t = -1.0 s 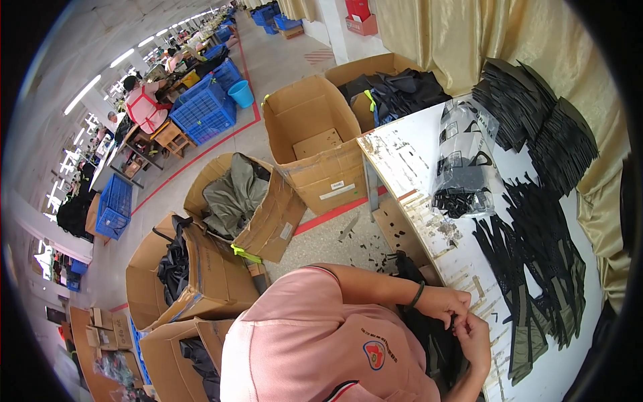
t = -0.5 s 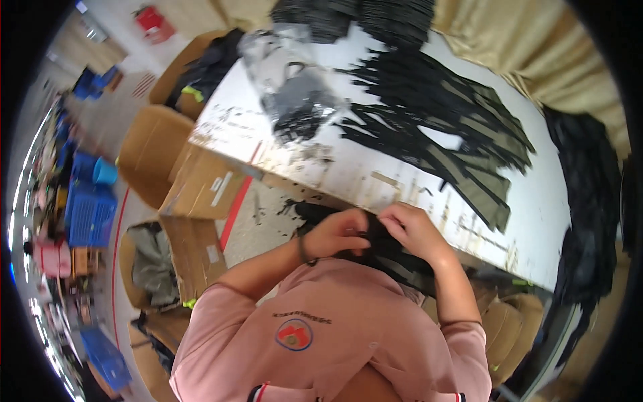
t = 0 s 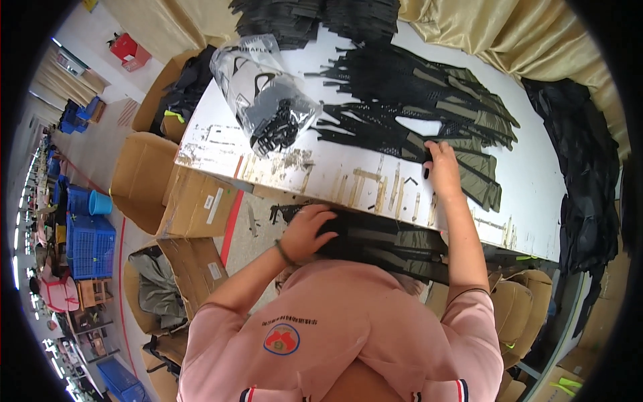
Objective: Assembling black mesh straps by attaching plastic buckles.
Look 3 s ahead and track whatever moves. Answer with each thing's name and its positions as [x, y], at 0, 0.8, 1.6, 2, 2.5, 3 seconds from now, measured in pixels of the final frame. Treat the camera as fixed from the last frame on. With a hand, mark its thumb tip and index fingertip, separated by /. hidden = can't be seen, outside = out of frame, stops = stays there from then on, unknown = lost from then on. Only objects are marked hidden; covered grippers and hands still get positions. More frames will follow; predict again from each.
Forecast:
black and olive mesh strap: [426, 151] [429, 145] [422, 197] [413, 200] [423, 199] [427, 205]
small black plastic buckle: hidden hidden hidden [289, 141] [318, 149] [347, 184]
black and olive mesh strap with buckle: [374, 231] [390, 239] hidden hidden hidden hidden
left hand: [333, 237]/[331, 214] [367, 255]/[379, 234] [335, 184]/[333, 180] [300, 148]/[295, 140] [313, 148]/[315, 147] [341, 173]/[345, 179]
right hand: [433, 165]/[431, 145] [437, 169]/[433, 156] [388, 195]/[385, 179] [348, 183]/[347, 181] [353, 172]/[350, 170] [357, 190]/[354, 191]

